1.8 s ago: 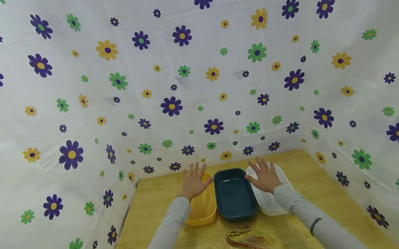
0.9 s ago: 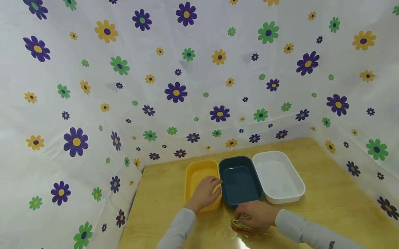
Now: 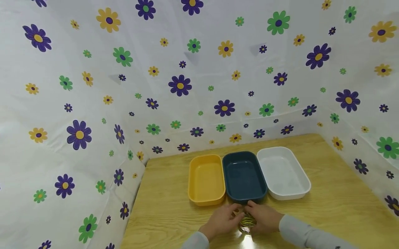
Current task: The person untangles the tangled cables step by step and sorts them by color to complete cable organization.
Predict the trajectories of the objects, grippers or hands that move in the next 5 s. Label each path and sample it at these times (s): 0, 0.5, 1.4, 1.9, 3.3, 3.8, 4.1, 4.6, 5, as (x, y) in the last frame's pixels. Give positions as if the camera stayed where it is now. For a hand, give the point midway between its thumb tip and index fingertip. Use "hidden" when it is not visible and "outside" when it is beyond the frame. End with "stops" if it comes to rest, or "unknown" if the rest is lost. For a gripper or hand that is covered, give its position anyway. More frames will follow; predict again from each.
bundle of tangled colored cables: (247, 221) (245, 199) (245, 195) (242, 195) (239, 201) (238, 200) (237, 200) (234, 200) (229, 201)
thin yellow cable: hidden hidden hidden hidden (250, 189) (251, 183) (250, 179) stops
left hand: (235, 205) (236, 188) (235, 182) (230, 177) (238, 182) (236, 182) (237, 182) (234, 183) (234, 184)
right hand: (237, 216) (234, 195) (230, 189) (234, 190) (245, 181) (246, 176) (247, 170) (250, 169) (253, 171)

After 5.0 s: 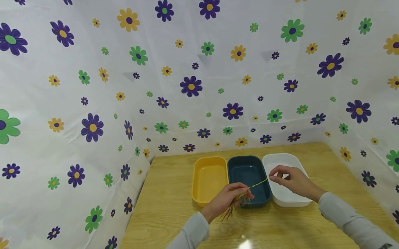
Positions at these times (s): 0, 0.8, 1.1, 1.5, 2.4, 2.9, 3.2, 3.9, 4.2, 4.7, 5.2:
bundle of tangled colored cables: (236, 202) (234, 194) (235, 193) (235, 193) (231, 198) (238, 197) (239, 197) (243, 195) stops
thin yellow cable: (259, 183) (259, 187) (262, 183) (261, 183) (259, 182) (259, 183) (269, 197) (252, 181) (252, 178) (265, 194) (264, 199)
left hand: (240, 186) (232, 179) (234, 178) (234, 176) (235, 182) (238, 180) (240, 180) (240, 180) (239, 177) (238, 181) (239, 178)
right hand: (259, 174) (268, 174) (261, 183) (261, 192) (269, 176) (253, 178) (241, 182) (244, 176) (244, 172) (241, 182) (241, 178)

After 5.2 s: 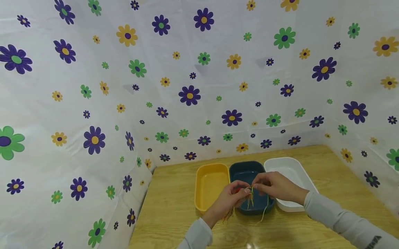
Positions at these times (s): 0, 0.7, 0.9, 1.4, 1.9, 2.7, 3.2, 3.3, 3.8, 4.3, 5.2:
bundle of tangled colored cables: (245, 198) (241, 197) (240, 195) (229, 194) (233, 201) (223, 213) (218, 214) (218, 213) (231, 208) (244, 210) (253, 215)
thin yellow cable: (267, 203) (253, 193) (254, 193) (260, 187) (271, 180) hidden hidden hidden hidden hidden (215, 196)
left hand: (240, 183) (239, 183) (236, 182) (224, 178) (229, 184) (223, 198) (218, 198) (217, 197) (231, 192) (245, 195) (247, 200)
right hand: (243, 183) (244, 190) (249, 192) (271, 189) (266, 172) (214, 189) (211, 191) (211, 190) (231, 187) (239, 186) (242, 199)

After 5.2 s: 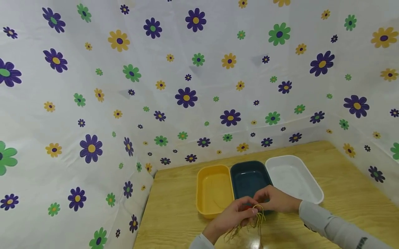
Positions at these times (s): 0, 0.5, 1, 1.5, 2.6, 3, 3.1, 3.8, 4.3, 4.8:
bundle of tangled colored cables: (254, 217) (253, 222) (250, 221) (247, 218) (243, 217) (245, 216) (245, 214) (239, 209) (239, 214) (239, 215)
thin red cable: hidden (247, 210) (248, 209) (250, 200) (262, 201) (264, 198) (264, 198) (252, 196) (258, 195) (262, 199)
left hand: (248, 203) (245, 199) (244, 198) (238, 201) (240, 207) (242, 205) (241, 203) (233, 197) (233, 203) (235, 205)
right hand: (243, 201) (243, 206) (244, 201) (243, 192) (267, 192) (268, 186) (264, 188) (248, 188) (260, 185) (266, 190)

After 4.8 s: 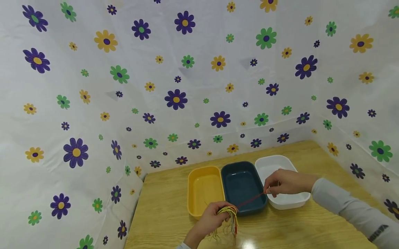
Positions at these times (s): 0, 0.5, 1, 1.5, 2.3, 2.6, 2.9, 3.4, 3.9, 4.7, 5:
bundle of tangled colored cables: (230, 216) (223, 219) (222, 221) (223, 219) (235, 206) (235, 202) (236, 202) (238, 207) (238, 212) (235, 213) (235, 209)
thin red cable: (252, 199) (246, 167) (240, 182) (241, 192) hidden hidden hidden hidden hidden (246, 203) (246, 203)
thin yellow cable: hidden hidden hidden hidden hidden hidden hidden (238, 189) (242, 177) (250, 177) (245, 183)
left hand: (226, 206) (216, 207) (216, 211) (218, 209) (227, 196) (228, 191) (229, 189) (232, 197) (233, 200) (227, 198) (230, 191)
right hand: (255, 190) (246, 174) (238, 185) (236, 189) (231, 194) (229, 190) (230, 188) (233, 182) (239, 168) (254, 157) (242, 173)

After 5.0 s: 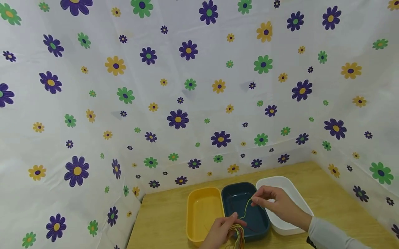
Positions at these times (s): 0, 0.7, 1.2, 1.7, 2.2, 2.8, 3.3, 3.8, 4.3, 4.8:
bundle of tangled colored cables: (238, 233) (229, 224) (223, 217) (226, 218) (230, 217) (234, 220) (231, 220) (233, 231) (225, 233) (221, 234)
thin yellow cable: (247, 204) (243, 221) (243, 212) (249, 212) (253, 213) (257, 207) (263, 200) (229, 197) (209, 201) (206, 204)
left hand: (233, 212) (223, 205) (214, 198) (218, 199) (222, 196) (227, 199) (223, 198) (227, 210) (219, 212) (213, 210)
right hand: (244, 194) (244, 218) (252, 212) (260, 209) (265, 215) (270, 203) (263, 197) (230, 197) (213, 207) (209, 212)

